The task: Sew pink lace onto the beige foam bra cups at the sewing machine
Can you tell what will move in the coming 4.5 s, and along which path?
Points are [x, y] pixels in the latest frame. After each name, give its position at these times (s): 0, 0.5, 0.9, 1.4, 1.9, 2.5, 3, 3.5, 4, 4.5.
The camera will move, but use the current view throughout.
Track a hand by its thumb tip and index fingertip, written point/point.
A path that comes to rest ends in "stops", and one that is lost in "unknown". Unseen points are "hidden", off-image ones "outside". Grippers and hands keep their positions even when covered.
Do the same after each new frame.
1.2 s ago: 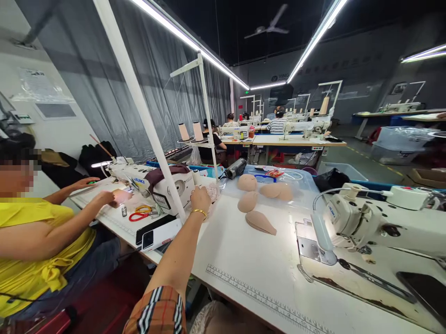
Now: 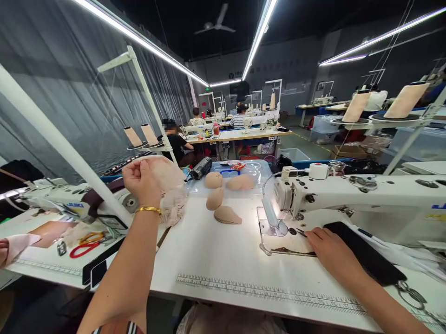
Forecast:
sheer pink lace piece: hidden [244, 263] [244, 257] [249, 235] [252, 267] [254, 267] [260, 265] [284, 261] [250, 224] [245, 221]
sheer pink lace piece: hidden [240, 284] [233, 284] [196, 232] stops
beige foam bra cup: [227, 216] [227, 216] [227, 216] [227, 216] [227, 216] [227, 216] [231, 214] [265, 271] [250, 230] [254, 230]
dark metal scissors: [304, 234] [269, 254] [271, 251] [298, 226] stops
right hand: [313, 239]/[306, 239] [273, 256]/[275, 260] [279, 252]/[282, 261] [263, 246]/[258, 241] [264, 254]/[260, 247] [271, 242]/[272, 251] [272, 236]/[275, 242] [272, 239]/[273, 243] [275, 239]/[269, 242] [284, 236]/[277, 240]

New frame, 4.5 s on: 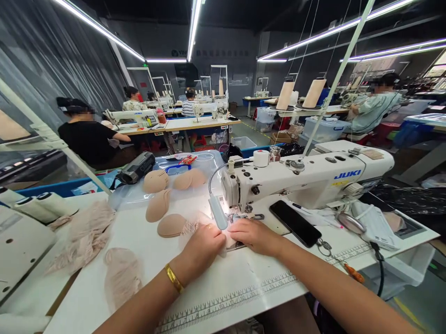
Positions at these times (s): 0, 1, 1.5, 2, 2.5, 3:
sheer pink lace piece: [197, 231] [197, 227] [198, 219] [199, 217] [195, 218] [202, 255]
beige foam bra cup: [208, 238] [208, 231] [205, 223] [204, 223] [200, 225] [206, 265]
left hand: [215, 239]/[217, 249] [227, 232]/[226, 241] [226, 226]/[231, 227] unknown
right hand: [238, 235]/[232, 241] [243, 234]/[234, 237] [242, 231]/[235, 231] [243, 233]/[234, 233] [238, 233]/[233, 235] [223, 262]/[225, 246]

